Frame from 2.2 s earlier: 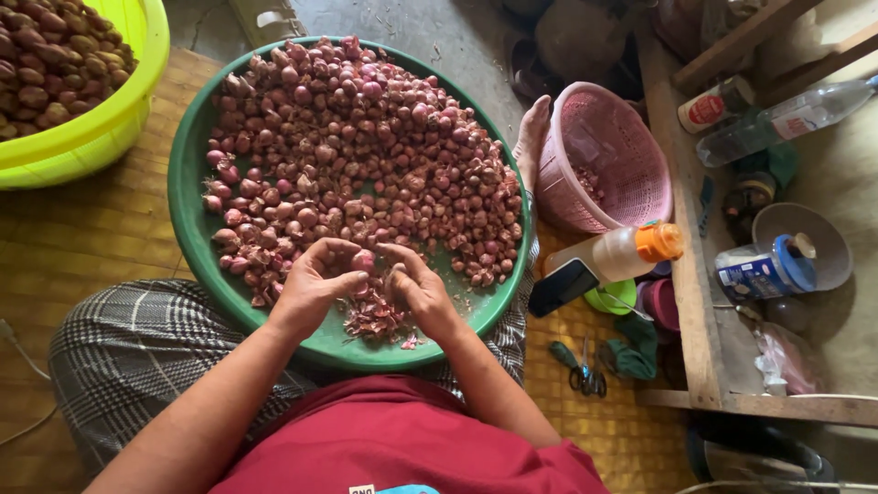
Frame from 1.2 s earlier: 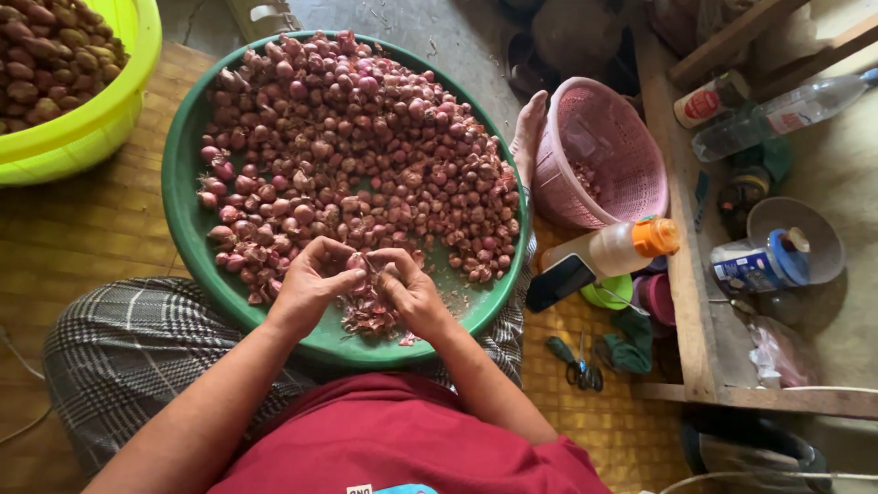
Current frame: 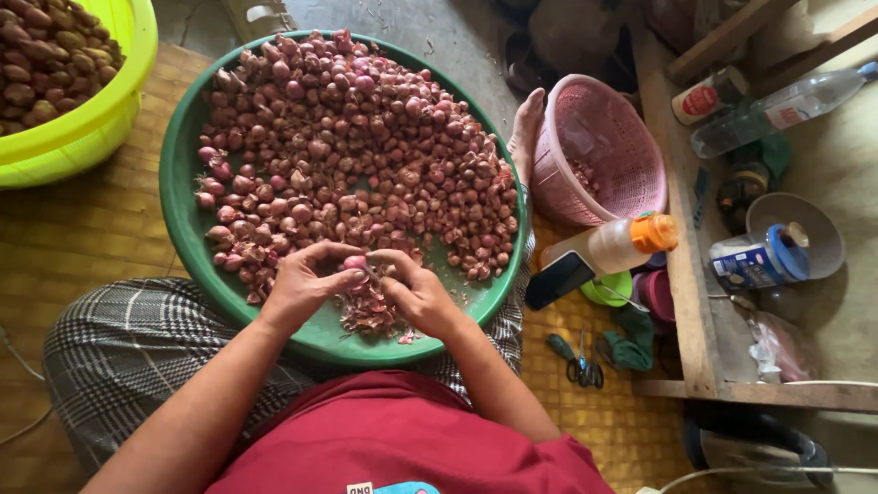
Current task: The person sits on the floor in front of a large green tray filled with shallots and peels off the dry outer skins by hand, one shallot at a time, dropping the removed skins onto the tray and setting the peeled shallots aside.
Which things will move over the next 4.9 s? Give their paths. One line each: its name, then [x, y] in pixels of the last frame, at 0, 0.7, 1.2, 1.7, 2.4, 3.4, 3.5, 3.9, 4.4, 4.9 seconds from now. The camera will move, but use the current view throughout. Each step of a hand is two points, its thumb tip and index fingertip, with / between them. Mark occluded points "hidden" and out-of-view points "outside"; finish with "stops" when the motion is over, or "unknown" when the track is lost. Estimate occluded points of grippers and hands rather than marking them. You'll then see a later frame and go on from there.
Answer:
small purple shallot: [354, 265] [359, 259] [374, 257] hidden hidden hidden hidden hidden hidden hidden
left hand: [357, 273]/[359, 253] [352, 270]/[359, 249] [350, 265]/[359, 250] [335, 255]/[330, 241] [302, 208]/[309, 193] [313, 235]/[310, 229] [310, 253]/[311, 243] [283, 289]/[292, 274] [345, 282]/[345, 272] [344, 276]/[343, 269]
right hand: [386, 281]/[372, 256] [386, 273]/[374, 253] [395, 265]/[387, 245] [383, 272]/[387, 270] [371, 280]/[374, 261] [375, 261]/[377, 244] [389, 261]/[390, 247] [385, 269]/[386, 258] [354, 284]/[353, 272] [368, 285]/[356, 267]

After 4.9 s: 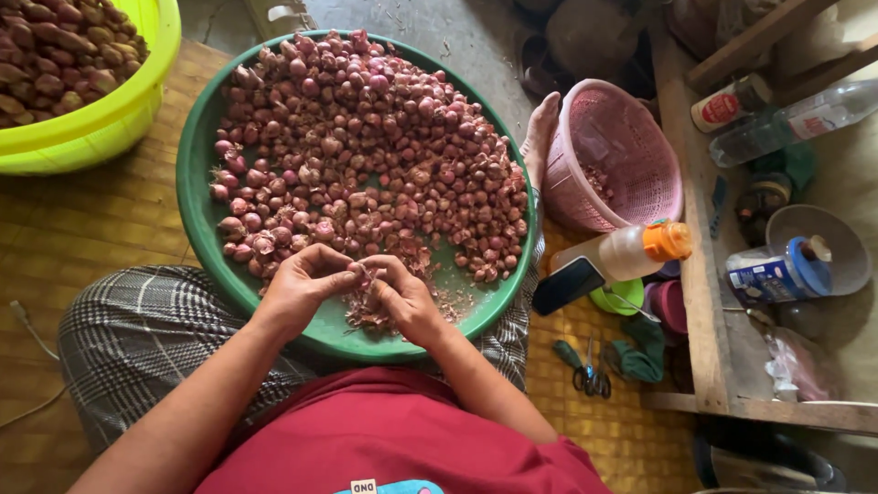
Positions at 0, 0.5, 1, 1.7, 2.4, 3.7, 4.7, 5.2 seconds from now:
small purple shallot: [358, 270] [371, 280] [359, 272] [359, 268] [356, 272] [354, 271] [363, 278] [364, 289]
left hand: [352, 273]/[352, 265] [362, 287]/[365, 277] [352, 278]/[354, 265] [349, 277]/[352, 258] [349, 278]/[348, 261] [354, 276]/[349, 258] [365, 293]/[358, 276] [369, 296]/[366, 280]
right hand: [376, 283]/[364, 264] [382, 280]/[372, 267] [385, 282]/[369, 267] [384, 278]/[370, 257] [383, 281]/[367, 264] [361, 282]/[363, 266] [376, 281]/[372, 279] [378, 275]/[379, 279]

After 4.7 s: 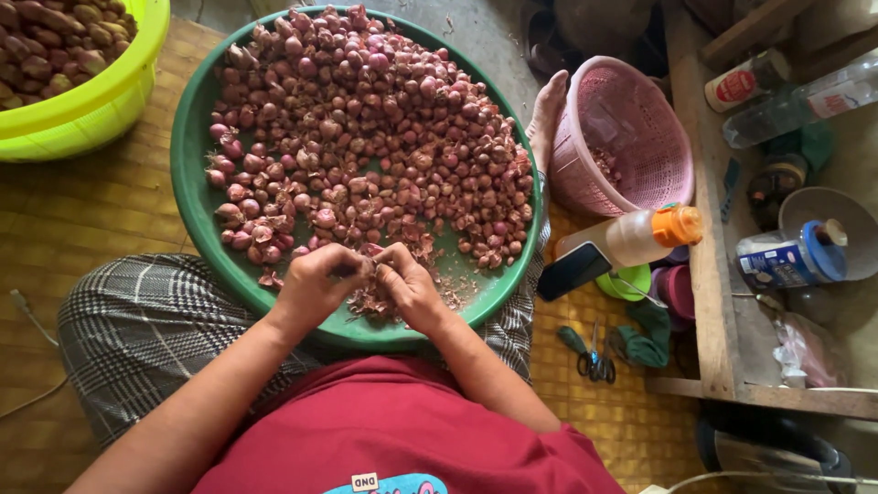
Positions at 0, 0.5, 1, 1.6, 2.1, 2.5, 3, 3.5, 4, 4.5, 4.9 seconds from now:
left hand: [367, 280]/[360, 263] [372, 283]/[368, 266] [363, 273]/[356, 257] [352, 258]/[361, 250] [299, 225]/[306, 220] [310, 250]/[316, 246] [355, 267]/[361, 261] [352, 266]/[355, 258] [349, 261]/[353, 254] [355, 267]/[352, 261] [360, 274]/[359, 263]
right hand: [379, 268]/[375, 266] [381, 262]/[381, 266] [380, 273]/[371, 256] [395, 267]/[381, 248] [411, 254]/[398, 243] [394, 261]/[382, 252] [360, 279]/[361, 271] [373, 269]/[373, 261] [376, 277]/[366, 254] [369, 277]/[362, 260] [378, 268]/[370, 258]

